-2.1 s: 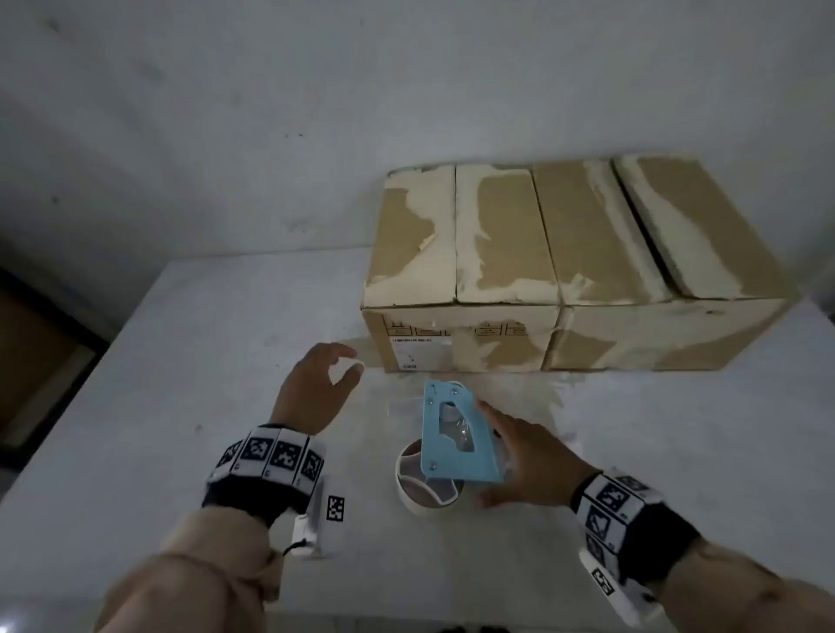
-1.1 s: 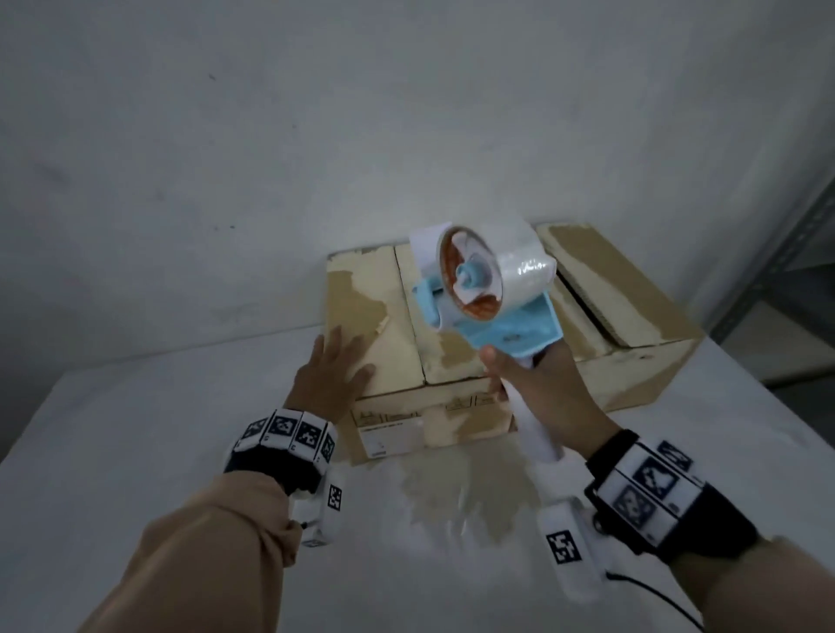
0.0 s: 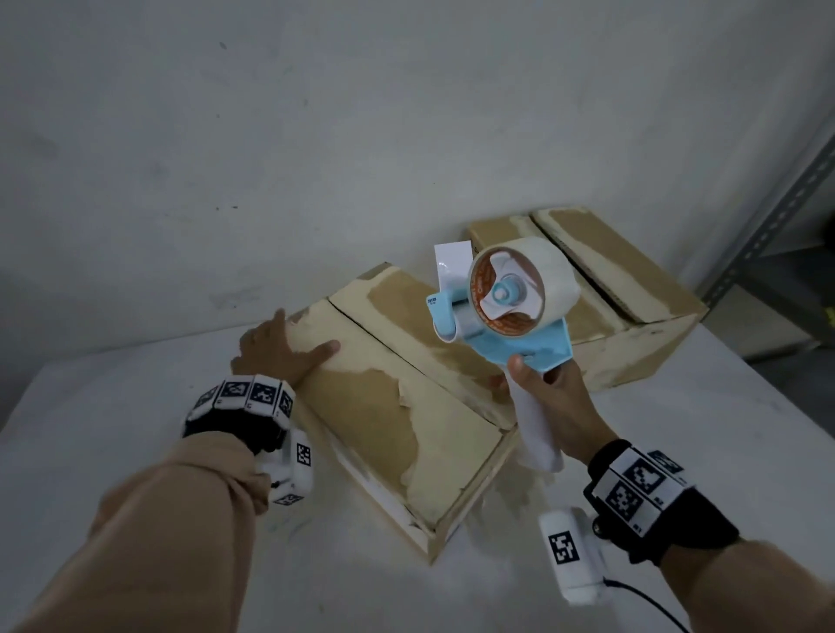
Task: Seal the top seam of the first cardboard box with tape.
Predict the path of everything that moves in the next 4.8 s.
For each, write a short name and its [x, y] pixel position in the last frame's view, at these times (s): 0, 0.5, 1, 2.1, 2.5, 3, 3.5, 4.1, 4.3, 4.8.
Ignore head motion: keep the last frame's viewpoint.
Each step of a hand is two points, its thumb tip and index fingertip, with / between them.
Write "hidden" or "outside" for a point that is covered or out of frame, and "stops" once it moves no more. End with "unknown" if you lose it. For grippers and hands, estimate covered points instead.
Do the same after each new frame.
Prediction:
blue and white tape dispenser: [509, 313] [500, 317] [461, 303] [492, 285] [495, 284] [476, 285] [471, 289] [496, 277] [511, 278] [494, 289]
cardboard box with torn surface: [404, 392] [442, 449] [444, 475] [442, 452] stops
left hand: [335, 342]/[279, 307] [352, 403]/[294, 374] [384, 447]/[359, 364] [410, 332]/[410, 317] [417, 349]/[423, 335] [401, 335]/[404, 338] [390, 343]/[390, 346] [397, 325]/[402, 335] [384, 336]/[391, 342] [408, 347]/[411, 356]
right hand: [515, 359]/[506, 333] [531, 379]/[513, 341] [513, 364]/[490, 352] [520, 332]/[480, 311] [520, 328]/[479, 317] [505, 313]/[468, 304] [495, 338]/[474, 316] [528, 316]/[481, 307] [534, 318]/[486, 300] [520, 332]/[480, 325]

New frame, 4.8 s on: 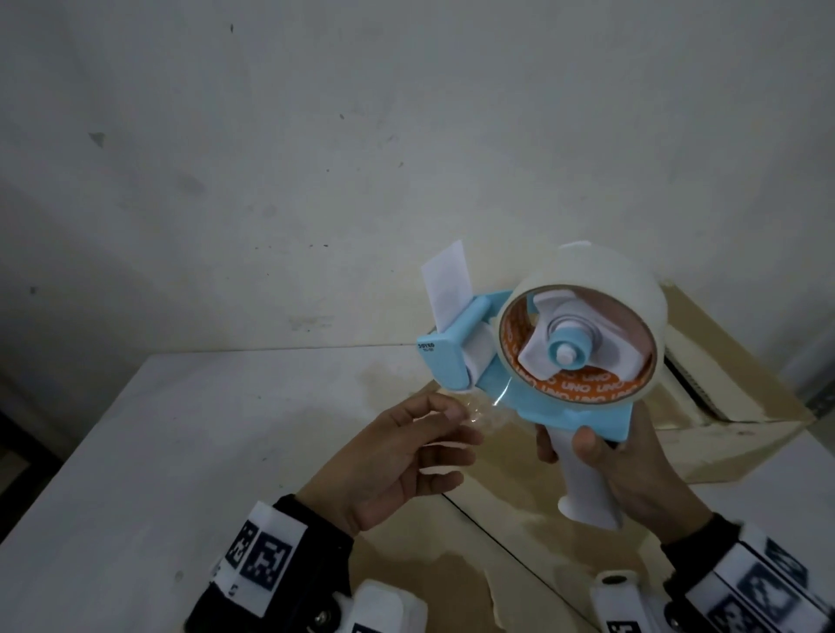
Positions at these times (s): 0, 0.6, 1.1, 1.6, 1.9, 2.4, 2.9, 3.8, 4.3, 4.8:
blue and white tape dispenser: [558, 368] [527, 358] [530, 358] [538, 346] [525, 350] [523, 348] [522, 345] [492, 341] [497, 342] [503, 352]
left hand: [463, 409]/[465, 419] [429, 396]/[435, 411] [421, 394]/[434, 393] [421, 409]/[434, 421] [420, 416]/[435, 428] [414, 404]/[421, 416] [406, 445]/[423, 410] [366, 380]/[382, 388] [395, 407]/[403, 414] [406, 402]/[413, 408]
right hand: [580, 420]/[539, 399] [550, 404]/[523, 377] [547, 405]/[538, 360] [549, 398]/[533, 359] [552, 396]/[534, 368] [552, 397]/[537, 358] [543, 397]/[536, 357] [518, 402]/[515, 338] [514, 407]/[515, 347] [525, 420]/[512, 362]

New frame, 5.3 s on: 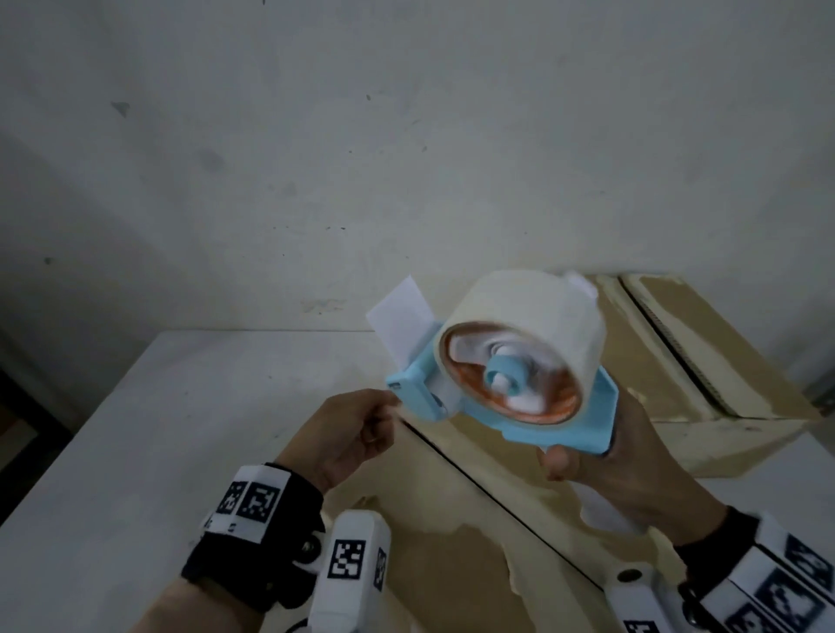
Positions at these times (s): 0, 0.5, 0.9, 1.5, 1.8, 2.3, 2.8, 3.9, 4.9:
blue and white tape dispenser: [514, 376] [542, 408] [516, 423] [473, 417] [469, 424] [459, 416] [468, 421] [496, 397] [488, 424]
cardboard box with torn surface: [480, 501] [480, 501] [480, 501] [480, 501] [480, 501] [480, 501] [441, 488] [426, 459] [438, 477]
left hand: [389, 395]/[396, 399] [336, 362]/[346, 373] [374, 358]/[372, 370] [373, 361]/[369, 371] [376, 381]/[368, 389] [394, 425]/[395, 430] [411, 420]/[388, 448] [398, 442]/[397, 402] [409, 451]/[408, 405]
right hand: [555, 440]/[537, 388] [618, 522]/[584, 431] [562, 561]/[543, 440] [496, 503]/[505, 426] [486, 497]/[496, 432] [481, 494]/[491, 423] [485, 495]/[502, 427] [526, 472]/[523, 415] [507, 490]/[512, 444]

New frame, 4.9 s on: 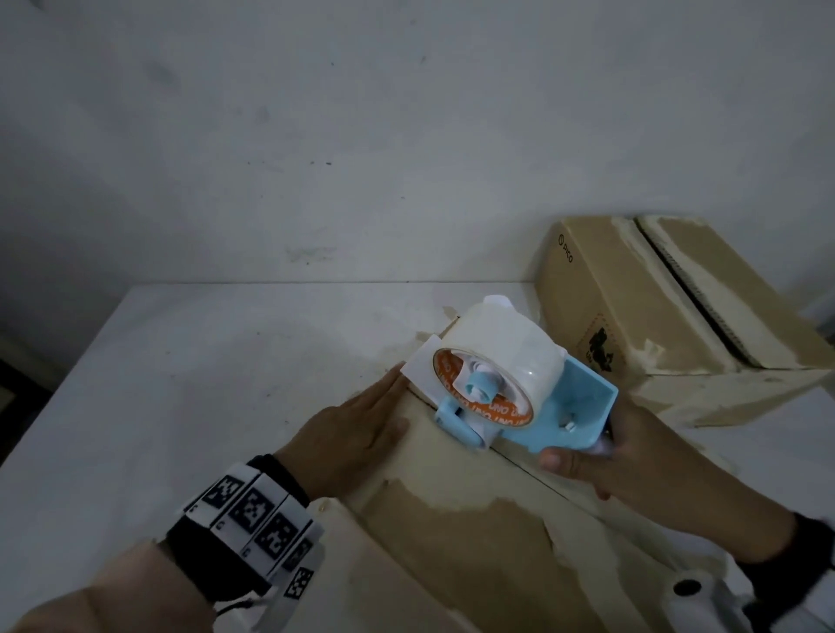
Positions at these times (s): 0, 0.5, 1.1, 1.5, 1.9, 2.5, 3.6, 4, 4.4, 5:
blue and white tape dispenser: [506, 386] [496, 384] [402, 321] [438, 340] [498, 363] [470, 337] [541, 385] [547, 383] [541, 383] [498, 333]
cardboard box with torn surface: [489, 496] [492, 512] [422, 456] [414, 444] [425, 437] [406, 415] [430, 404] [429, 401] [425, 397] [399, 359]
left hand: [416, 417]/[410, 363] [454, 456]/[440, 375] [397, 409]/[369, 340] [347, 375]/[359, 331] [413, 405]/[399, 356] [450, 453]/[412, 355] [484, 461]/[421, 356] [494, 443]/[423, 349] [519, 491]/[443, 377] [464, 447]/[432, 345]
right hand: [529, 459]/[533, 408] [540, 457]/[526, 407] [417, 369]/[430, 331] [456, 401]/[457, 350] [525, 427]/[525, 378] [493, 395]/[489, 360] [566, 461]/[571, 421] [567, 460]/[574, 421] [563, 458]/[567, 421] [519, 399]/[506, 349]

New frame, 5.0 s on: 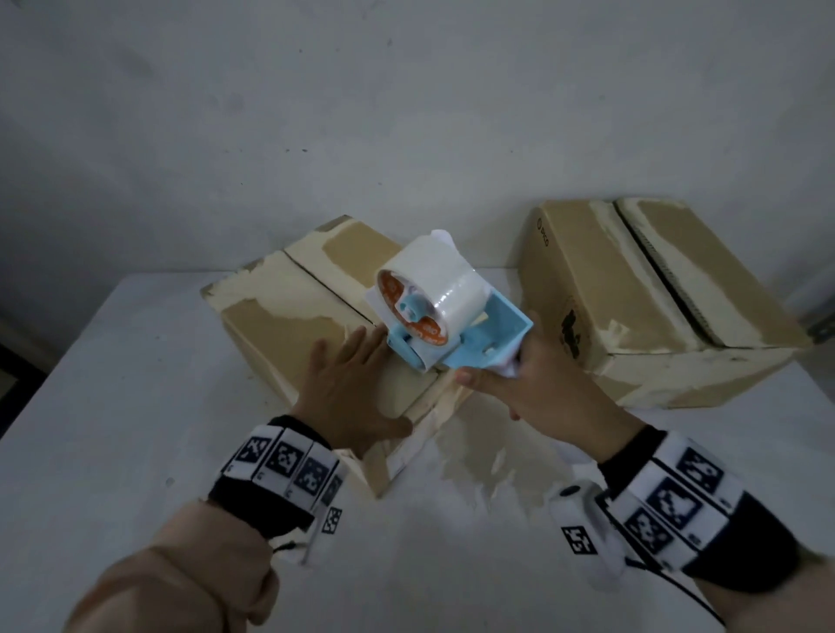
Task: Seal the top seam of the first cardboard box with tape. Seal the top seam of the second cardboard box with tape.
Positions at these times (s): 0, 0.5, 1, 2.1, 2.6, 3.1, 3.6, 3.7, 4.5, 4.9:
blue and white tape dispenser: [441, 308] [455, 288] [450, 315] [451, 316] [451, 313] [504, 365] [525, 390] [530, 401] [542, 496] [514, 451]
cardboard box with torn surface: [342, 333] [349, 329] [352, 330] [349, 333] [348, 330] [359, 323] [368, 322] [371, 323] [368, 319] [371, 311]
left hand: [420, 422]/[397, 325] [413, 423]/[396, 318] [419, 385]/[378, 301] [404, 349]/[390, 309] [428, 431]/[418, 355] [415, 409]/[416, 327] [414, 408]/[419, 326] [416, 409]/[419, 327] [414, 405]/[424, 329] [466, 350]/[436, 308]
right hand: [455, 370]/[455, 325] [475, 360]/[475, 316] [461, 387]/[479, 334] [463, 387]/[472, 340] [459, 375]/[471, 339] [505, 447]/[532, 424] [517, 472]/[554, 439] [516, 482]/[563, 437] [535, 551]/[589, 514] [545, 526]/[557, 454]

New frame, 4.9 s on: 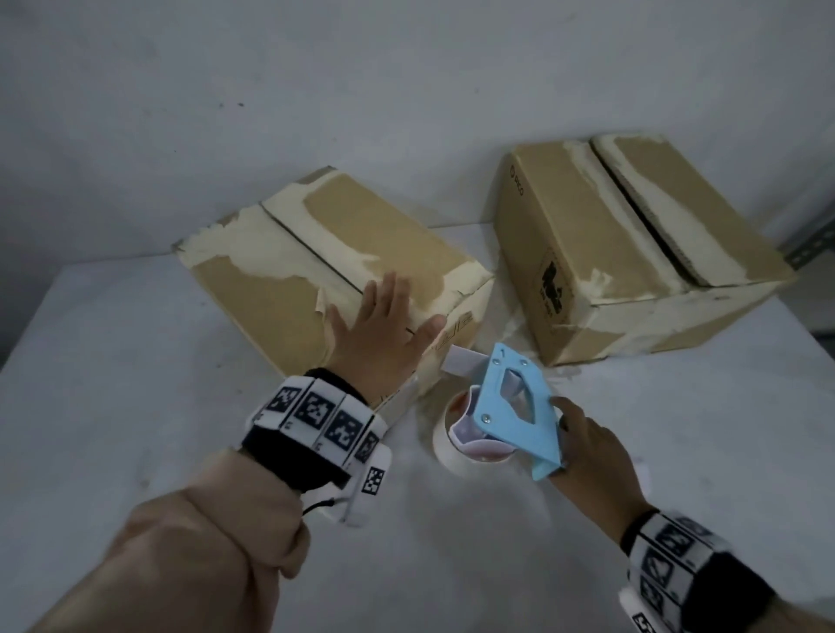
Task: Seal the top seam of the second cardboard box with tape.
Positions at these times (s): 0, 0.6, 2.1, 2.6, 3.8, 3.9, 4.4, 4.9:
blue and white tape dispenser: [502, 415] [473, 442] stops
left hand: [443, 317]/[408, 274] [429, 349]/[406, 290] [295, 258]/[281, 229] [320, 288]/[310, 255] [319, 275]/[294, 238] [328, 286]/[306, 248] [360, 308]/[360, 279] [370, 320]/[362, 281]
right hand: [538, 483]/[546, 412] [562, 470]/[537, 408] [359, 364]/[382, 327] [360, 358]/[380, 321] [360, 361]/[369, 322] [361, 359]/[370, 321] [359, 357]/[375, 321] [376, 349]/[388, 338]

